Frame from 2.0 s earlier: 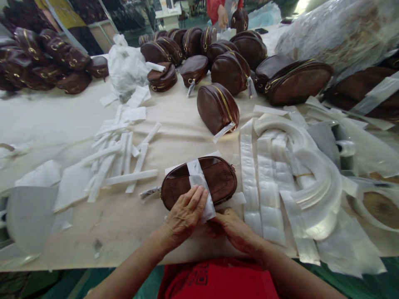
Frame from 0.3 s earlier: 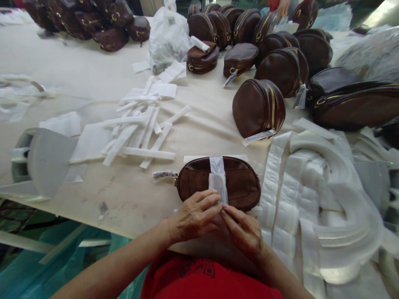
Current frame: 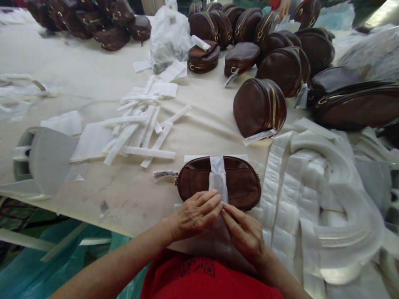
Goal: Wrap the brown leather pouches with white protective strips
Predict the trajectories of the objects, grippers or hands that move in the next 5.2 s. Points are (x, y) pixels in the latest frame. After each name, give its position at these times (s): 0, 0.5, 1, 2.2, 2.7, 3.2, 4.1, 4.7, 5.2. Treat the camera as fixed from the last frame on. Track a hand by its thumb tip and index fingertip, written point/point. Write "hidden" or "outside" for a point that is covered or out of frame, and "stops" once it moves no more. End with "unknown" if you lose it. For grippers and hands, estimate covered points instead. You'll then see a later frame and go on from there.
right hand: (232, 222)/(221, 211) (231, 225)/(224, 214) (230, 225)/(224, 214) (235, 232)/(226, 219) (231, 234)/(219, 226) (237, 239)/(221, 225) (229, 260)/(219, 259) (233, 219)/(221, 219) (222, 182)/(220, 189)

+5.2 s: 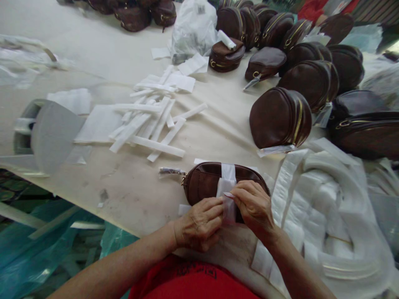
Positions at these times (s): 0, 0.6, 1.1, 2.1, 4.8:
left hand: (218, 231)/(226, 223) (231, 219)/(227, 219) (228, 221)/(231, 209) stops
right hand: (234, 191)/(230, 198) (227, 189)/(230, 198) (229, 187)/(233, 196) (258, 191)/(257, 188) (281, 251)/(287, 265)

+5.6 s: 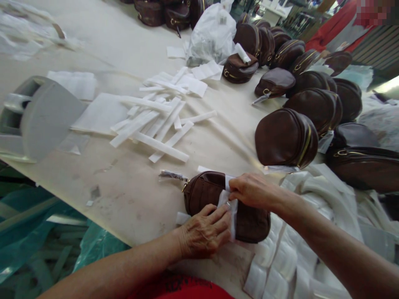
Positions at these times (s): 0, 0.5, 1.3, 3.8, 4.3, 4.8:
brown leather pouch: (286, 140) (286, 140) (286, 140) (269, 144) (231, 205) (229, 203)
left hand: (225, 237)/(229, 228) (225, 235)/(231, 226) (227, 237)/(231, 228) (224, 207)/(230, 206) (230, 225)/(246, 220) (243, 206)/(233, 198)
right hand: (232, 196)/(235, 197) (230, 196)/(234, 192) (236, 214)/(223, 205) (284, 151)/(291, 129) (262, 225)/(259, 207) (249, 208)/(251, 196)

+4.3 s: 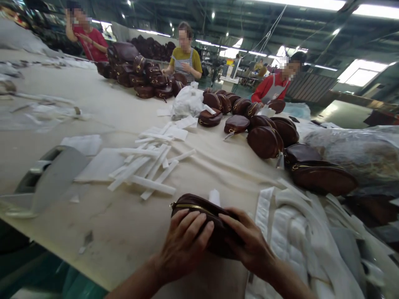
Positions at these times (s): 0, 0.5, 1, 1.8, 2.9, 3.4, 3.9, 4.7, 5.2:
brown leather pouch: (209, 224) (210, 226) (211, 231) (194, 239) (193, 239) (189, 233) (172, 226) (187, 241) (191, 242)
narrow white foam strip: (153, 184) (153, 184) (153, 184) (153, 184) (153, 184) (153, 184) (152, 188) (195, 223) (194, 231)
left hand: (203, 237)/(212, 228) (214, 220)/(207, 216) (207, 220)/(208, 209) (201, 237)/(208, 228) (204, 236)/(208, 217) (208, 239)/(211, 223) (205, 232)/(209, 222) (199, 242)/(200, 236) (203, 240)/(203, 230)
right hand: (230, 234)/(221, 217) (219, 222)/(219, 212) (218, 216)/(222, 223) (227, 218)/(223, 212) (224, 239)/(223, 231) (197, 197)/(200, 200) (171, 192)/(174, 193) (236, 243)/(223, 230) (236, 249)/(226, 232)

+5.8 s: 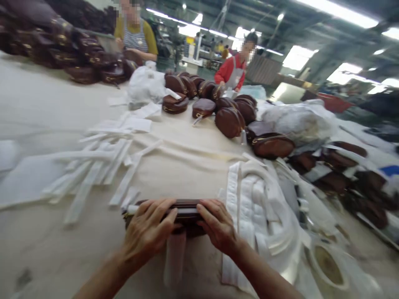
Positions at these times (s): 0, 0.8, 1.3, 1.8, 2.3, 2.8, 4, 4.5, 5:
brown leather pouch: (171, 218) (175, 216) (178, 215) (176, 215) (174, 214) (175, 216) (174, 218) (189, 228) (199, 219)
narrow white foam strip: (175, 212) (180, 212) (183, 212) (177, 211) (176, 209) (176, 210) (175, 211) (184, 215) hidden
wide white protective strip: (231, 212) (231, 212) (231, 212) (232, 216) (228, 202) (215, 188) (160, 215) (163, 206) (192, 244)
right hand: (202, 221)/(196, 208) (331, 259)/(325, 260) (232, 199)/(233, 201) (233, 193)/(231, 195) (223, 190)/(222, 193) (213, 175)/(218, 174) (181, 200)/(174, 201) (189, 203)/(188, 206) (193, 243)/(187, 248)

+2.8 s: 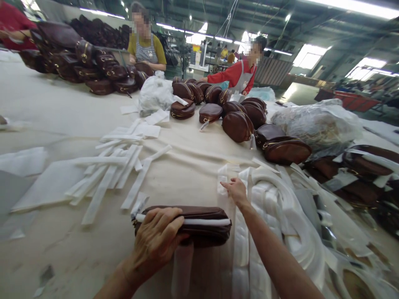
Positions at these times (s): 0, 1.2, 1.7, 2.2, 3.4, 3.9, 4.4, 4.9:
brown leather pouch: (183, 227) (181, 229) (197, 239) (208, 231) (200, 226) (200, 229) (197, 227) (197, 227)
narrow white foam strip: (184, 221) (189, 222) (197, 225) hidden hidden hidden hidden hidden
wide white protective strip: (224, 195) (168, 223) (171, 214) (201, 258) (203, 218) (203, 227) (202, 230) (202, 230)
left hand: (183, 226)/(185, 221) (185, 230)/(187, 209) (188, 235)/(196, 222) (201, 197)/(205, 180) (199, 201)/(197, 190) (196, 201)/(194, 196) (205, 255)/(204, 228) (198, 246)/(203, 229)
right hand: (221, 182)/(226, 180) (189, 208)/(182, 210) (197, 212)/(196, 214) (201, 256)/(195, 260) (195, 194)/(197, 195) (196, 215)/(196, 209) (197, 216)/(197, 212) (203, 216)/(198, 217)

